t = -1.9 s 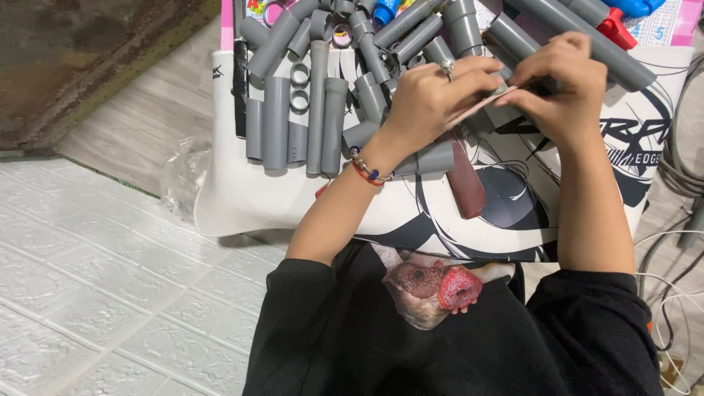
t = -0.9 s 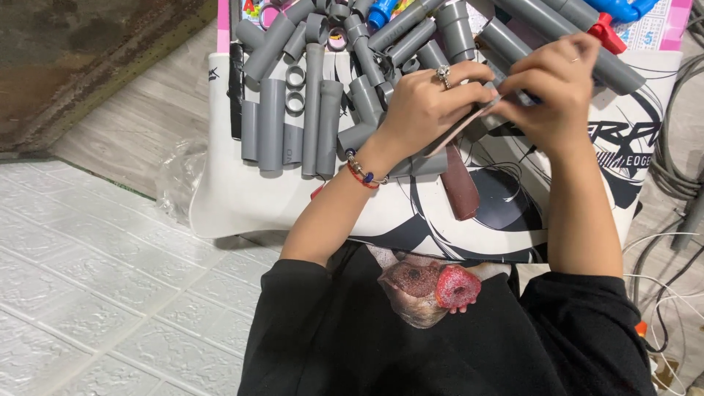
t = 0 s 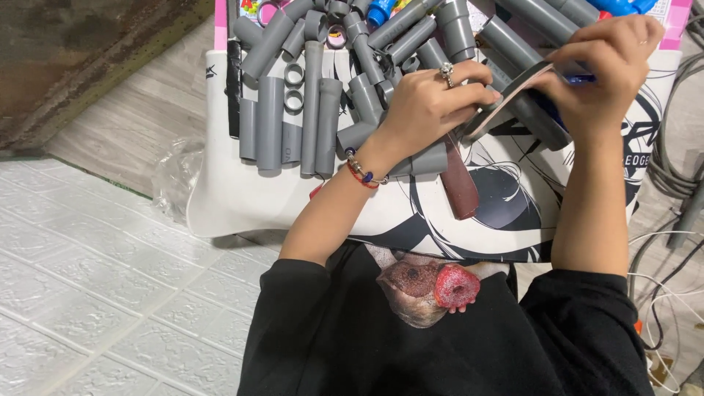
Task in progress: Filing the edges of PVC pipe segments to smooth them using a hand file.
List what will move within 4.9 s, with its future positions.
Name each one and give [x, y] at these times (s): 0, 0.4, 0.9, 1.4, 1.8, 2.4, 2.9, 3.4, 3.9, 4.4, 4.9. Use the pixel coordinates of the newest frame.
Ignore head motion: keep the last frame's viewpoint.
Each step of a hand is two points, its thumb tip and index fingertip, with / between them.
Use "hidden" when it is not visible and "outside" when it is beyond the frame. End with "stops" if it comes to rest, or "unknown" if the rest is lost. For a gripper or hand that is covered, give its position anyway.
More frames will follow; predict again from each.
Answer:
flat flexible hand file: [556, 62] [533, 82] [541, 77] [553, 45] [540, 50] [547, 72] [556, 52] [555, 54] [542, 58] [520, 111] [508, 116]
short gray PVC pipe segment: [487, 97] [486, 94] [486, 90] [495, 93] [496, 90] [490, 95] [489, 79] [491, 77] [490, 92] [491, 89] [483, 86]
left hand: [473, 102]/[488, 97] [476, 99]/[486, 98] [477, 99]/[486, 97] [489, 110]/[500, 84] [488, 105]/[500, 78] [491, 114]/[496, 93] [490, 97]/[494, 70] [492, 91]/[500, 68] [487, 106]/[511, 73] [471, 101]/[502, 77] [479, 103]/[496, 68]
right hand: [507, 84]/[546, 70] [492, 92]/[532, 79] [518, 82]/[548, 72] [540, 70]/[532, 66] [521, 81]/[521, 70] [504, 97]/[518, 85] [533, 62]/[517, 58] [567, 51]/[531, 36] [510, 87]/[506, 79] [487, 128]/[504, 99] [482, 122]/[497, 64]

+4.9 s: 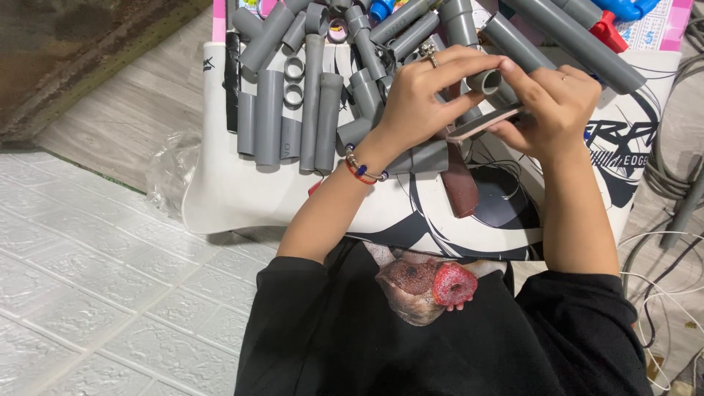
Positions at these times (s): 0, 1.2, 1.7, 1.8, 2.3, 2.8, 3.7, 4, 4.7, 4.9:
flat flexible hand file: [509, 112] [520, 111] [531, 92] [538, 89] [598, 53] [533, 86] [536, 78] [534, 79] [532, 74] [513, 86]
short gray PVC pipe segment: [485, 81] [491, 85] [493, 106] [492, 106] [502, 96] [496, 87] [491, 90] stops
left hand: [480, 98]/[499, 63] [481, 98]/[506, 74] [488, 104]/[512, 95] [476, 101]/[508, 94] [487, 105]/[516, 74] [490, 106]/[502, 82] [493, 100]/[503, 90] [489, 97]/[503, 84] stops
right hand: [483, 118]/[498, 60] [486, 120]/[515, 111] [489, 113]/[536, 101] [497, 107]/[545, 95] [600, 61]/[590, 64] [515, 98]/[524, 89] [493, 105]/[531, 81] [497, 101]/[536, 81] [501, 90]/[544, 73] [489, 99]/[521, 80]

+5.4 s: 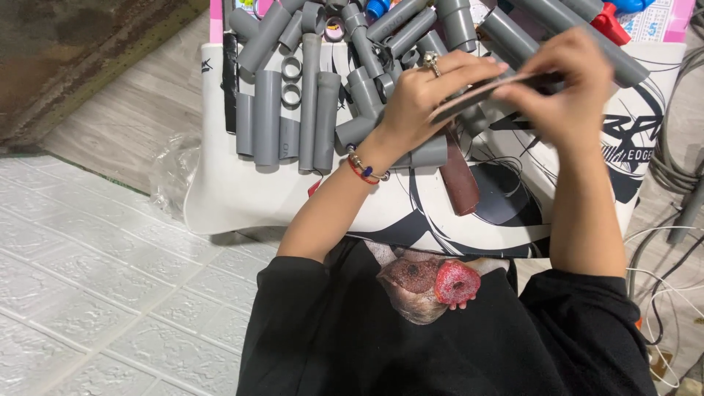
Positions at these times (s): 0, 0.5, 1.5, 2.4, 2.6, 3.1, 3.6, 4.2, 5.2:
flat flexible hand file: [509, 82] [510, 86] [527, 77] [534, 59] [571, 23] [524, 70] [535, 69] [510, 79] [507, 81]
short gray PVC pipe segment: [487, 78] [483, 77] [487, 92] [499, 91] [485, 72] [470, 59] [463, 78] stops
left hand: [486, 97]/[500, 71] [488, 96]/[482, 50] [489, 99]/[487, 72] [493, 108]/[482, 43] [487, 95]/[486, 57] [462, 61]/[477, 41] [477, 87]/[478, 88] [479, 83]/[479, 84] [479, 81]/[478, 80]
right hand: [489, 91]/[525, 76] [496, 91]/[521, 89] [501, 87]/[532, 81] [538, 53]/[552, 64] [587, 34]/[581, 39] [497, 80]/[535, 69] [477, 96]/[541, 68] [467, 99]/[531, 70] [468, 93]/[524, 71]

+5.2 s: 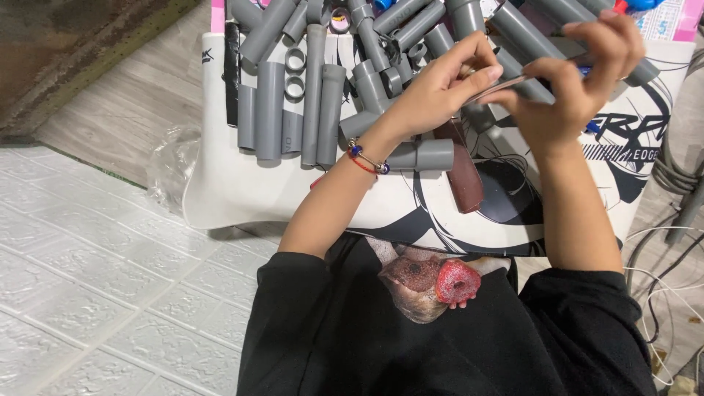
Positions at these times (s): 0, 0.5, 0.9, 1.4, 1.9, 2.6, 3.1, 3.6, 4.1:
flat flexible hand file: [521, 79] [571, 47] [573, 50] [537, 73] [575, 51] [582, 50] [547, 73] [596, 38] [565, 51]
left hand: [494, 77]/[493, 77] [494, 78]/[491, 75] [497, 77]/[491, 77] [492, 74]/[487, 77] [493, 74]/[484, 75] [498, 76]/[485, 78] [501, 73]/[489, 77] [512, 66]/[499, 68] [515, 76]/[496, 70]
right hand: [481, 90]/[539, 69] [506, 55]/[588, 47] [517, 55]/[590, 46] [486, 75]/[560, 66] [517, 53]/[588, 54] [523, 53]/[599, 47] [495, 79]/[565, 65] [541, 48]/[612, 39] [520, 62]/[580, 48]

